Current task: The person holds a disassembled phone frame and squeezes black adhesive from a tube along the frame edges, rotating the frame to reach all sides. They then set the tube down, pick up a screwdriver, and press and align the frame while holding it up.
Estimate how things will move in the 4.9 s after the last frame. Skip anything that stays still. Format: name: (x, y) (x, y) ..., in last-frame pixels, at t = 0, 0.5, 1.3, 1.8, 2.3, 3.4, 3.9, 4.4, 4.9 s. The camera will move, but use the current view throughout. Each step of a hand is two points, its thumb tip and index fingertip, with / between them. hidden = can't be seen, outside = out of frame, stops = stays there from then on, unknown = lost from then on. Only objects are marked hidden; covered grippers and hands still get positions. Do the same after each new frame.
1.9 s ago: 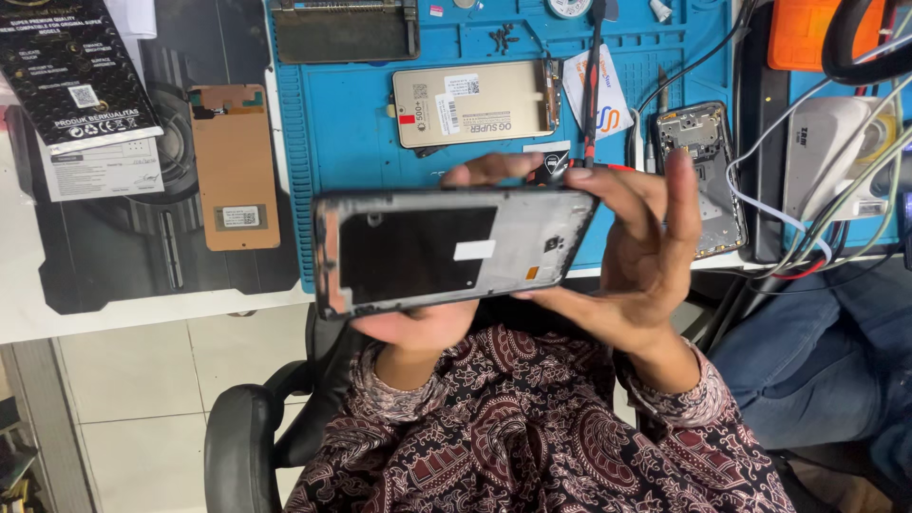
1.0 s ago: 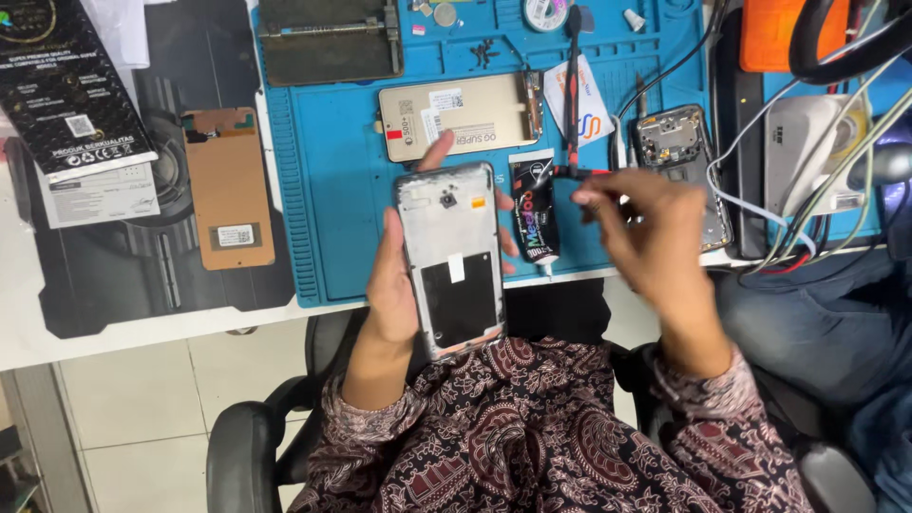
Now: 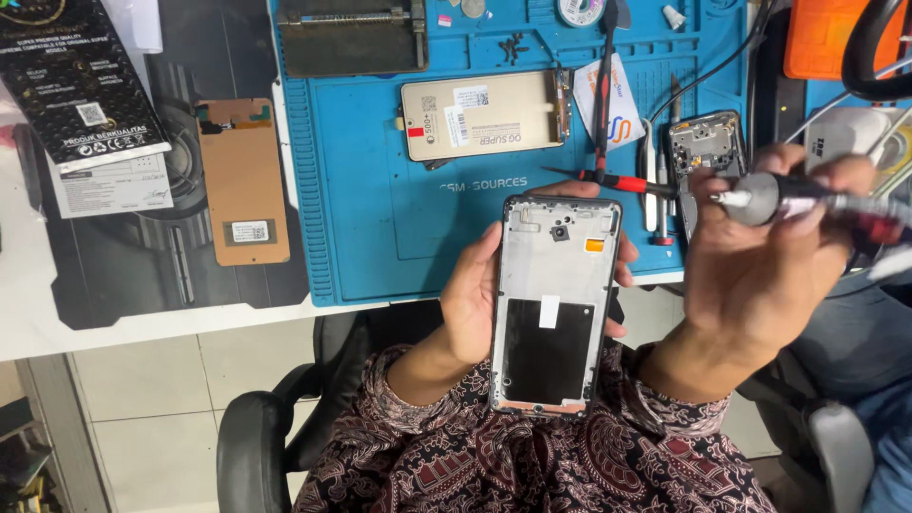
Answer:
disassembled phone frame with silver and black plate: (553, 305) (556, 315) (559, 317) (560, 317) (560, 317) (562, 319) (562, 316) (557, 286) (553, 251)
black adhesive tube with colorful label: (819, 208) (652, 281) (643, 297) (645, 297) (645, 298) (645, 300) (649, 297) (698, 276) (573, 306)
left hand: (492, 219)/(584, 205) (498, 238)/(578, 211) (506, 248)/(589, 227) (509, 248)/(589, 231) (510, 250)/(592, 227) (511, 254)/(592, 232) (509, 251)/(589, 225) (494, 247)/(550, 200) (465, 244)/(531, 191)
right hand: (771, 209)/(793, 169) (569, 265)/(605, 238) (581, 294)/(602, 245) (585, 297)/(602, 245) (585, 298)/(604, 250) (594, 296)/(609, 252) (594, 267)/(617, 247) (638, 242)/(659, 218) (549, 278)/(565, 257)

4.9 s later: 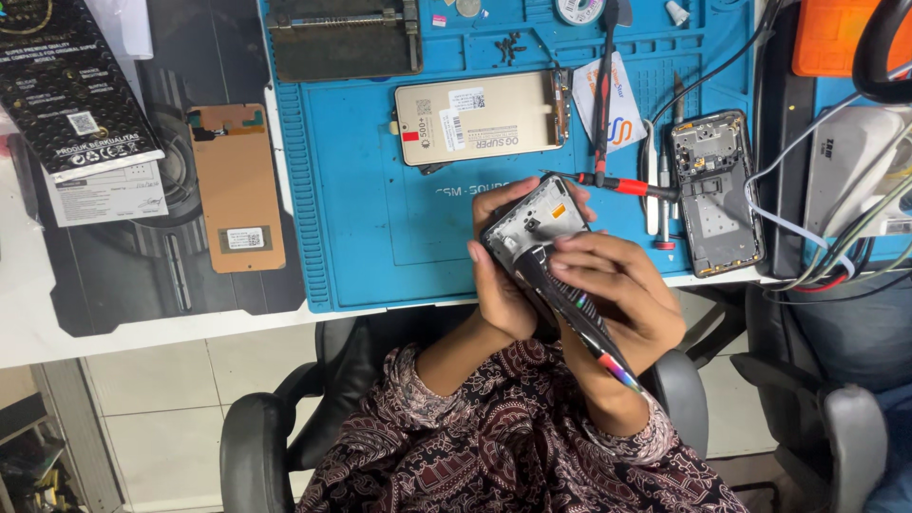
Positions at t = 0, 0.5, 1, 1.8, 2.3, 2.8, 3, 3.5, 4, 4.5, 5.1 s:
black adhesive tube with colorful label: (573, 311) (558, 307) (559, 306) (559, 304) (568, 300) (571, 299) (565, 301) (568, 301) (572, 300) (573, 299) (582, 290)
right hand: (549, 281)/(565, 260) (521, 278)/(541, 266) (521, 281)/(542, 267) (526, 281)/(539, 261) (534, 276)/(545, 257) (539, 270)/(550, 257) (538, 275)/(549, 258) (542, 268)/(553, 254) (544, 265)/(557, 252) (542, 266)/(556, 251) (551, 252)/(567, 243)

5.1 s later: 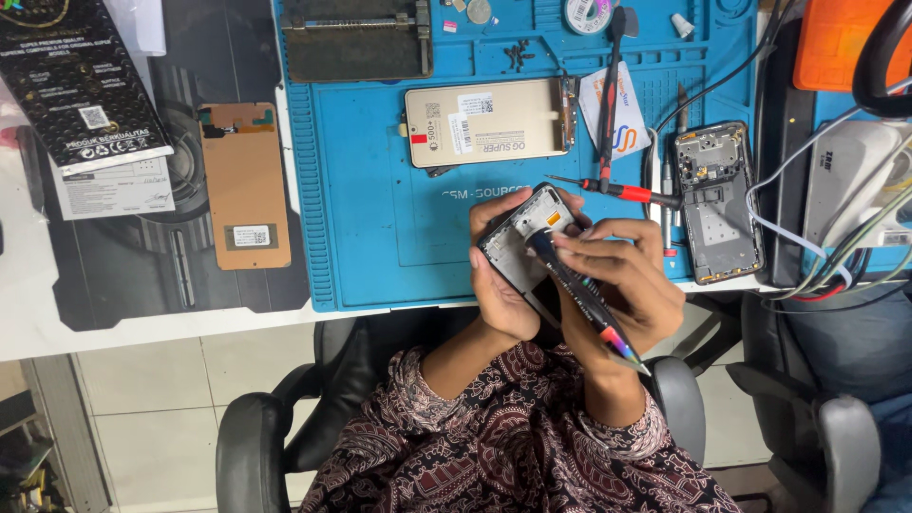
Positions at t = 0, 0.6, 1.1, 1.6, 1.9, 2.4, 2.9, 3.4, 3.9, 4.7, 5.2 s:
disassembled phone frame with silver and black plate: (550, 262) (546, 249) (563, 214) (563, 241) (572, 256) (566, 251) stops
black adhesive tube with colorful label: (583, 295) (636, 266) (678, 243) (652, 245) (644, 271) (617, 270) (615, 273) (608, 277) (618, 274) stops
left hand: (467, 248)/(523, 194) (460, 222)/(516, 173) (471, 167)/(542, 136) (480, 218)/(545, 172) (487, 225)/(554, 184) (478, 219)/(547, 177) (478, 225)/(546, 183) (478, 227)/(545, 179) (477, 229)/(545, 187) stops
right hand: (553, 257)/(569, 249) (583, 226)/(629, 208) (605, 193)/(647, 165) (592, 203)/(621, 211) (593, 228)/(625, 235) (583, 241)/(597, 230) (579, 246)/(595, 233) (574, 251)/(593, 239) (582, 253)/(595, 238) (588, 248)/(603, 237) (589, 246)/(603, 236)

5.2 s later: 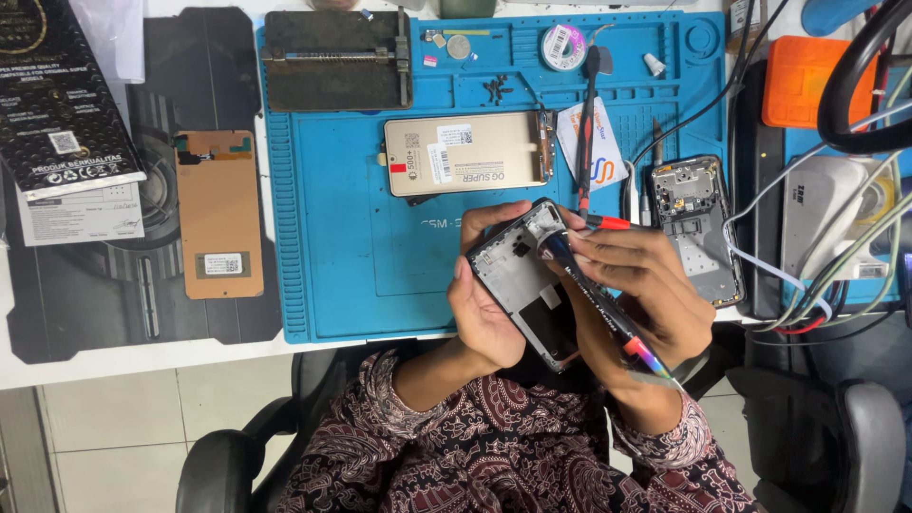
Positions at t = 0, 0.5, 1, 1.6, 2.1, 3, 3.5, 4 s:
right hand: (571, 277)/(584, 266) (573, 273)/(589, 265) (570, 274)/(585, 265) (573, 271)/(591, 264) (573, 265)/(592, 262) (579, 259)/(599, 260) (583, 255)/(605, 261) (580, 264)/(600, 265)

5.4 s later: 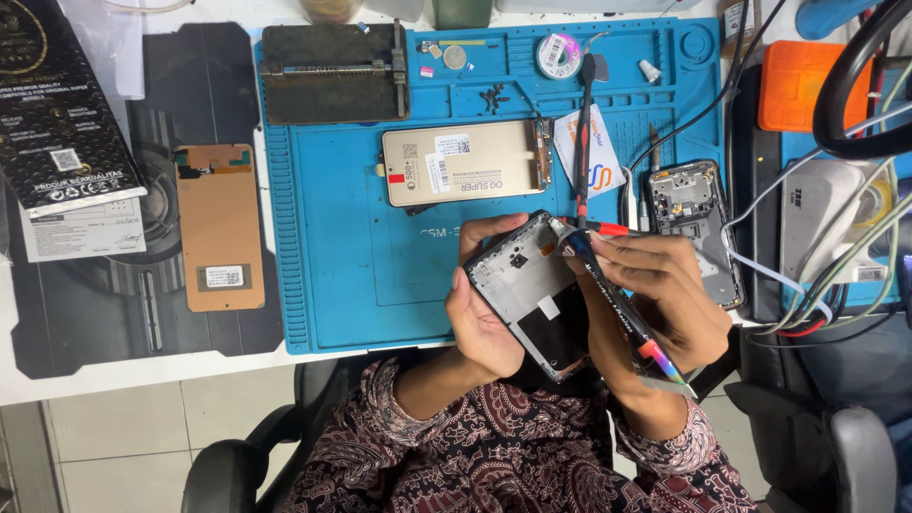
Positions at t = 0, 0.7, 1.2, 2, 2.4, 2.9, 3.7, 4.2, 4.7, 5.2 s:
disassembled phone frame with silver and black plate: (543, 296) (515, 244) (521, 253) (547, 269) (552, 251) (565, 253) stops
black adhesive tube with colorful label: (620, 305) (729, 279) (716, 276) (833, 222) (592, 345) (553, 348) (546, 353) (553, 353) stops
left hand: (454, 268)/(512, 224) (404, 264)/(441, 163) (398, 295)/(449, 190) (446, 222)/(556, 214) (481, 220)/(559, 213) (488, 235)/(555, 239) (491, 239)/(551, 244) (495, 243)/(563, 241) stops
right hand: (596, 278)/(616, 280) (711, 245)/(695, 214) (734, 246)/(692, 206) (824, 187)/(785, 138) (533, 318)/(559, 292) (516, 339)/(529, 304) (515, 344)/(520, 308) (514, 342)/(525, 313) (520, 336)/(526, 310) (520, 334)/(528, 310)

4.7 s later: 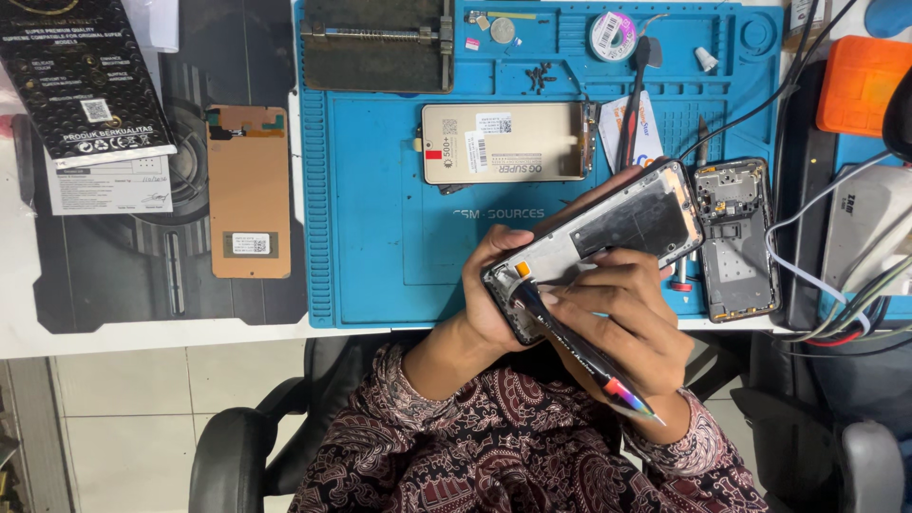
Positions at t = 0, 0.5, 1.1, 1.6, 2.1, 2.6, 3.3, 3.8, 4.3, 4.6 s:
right hand: (542, 326)/(552, 300) (542, 324)/(554, 300) (540, 322)/(555, 301) (537, 323)/(551, 302) (536, 324)/(553, 302) (540, 323)/(560, 302) (543, 325)/(561, 300) (547, 322)/(565, 300) (552, 314)/(574, 295) (554, 311)/(574, 294)

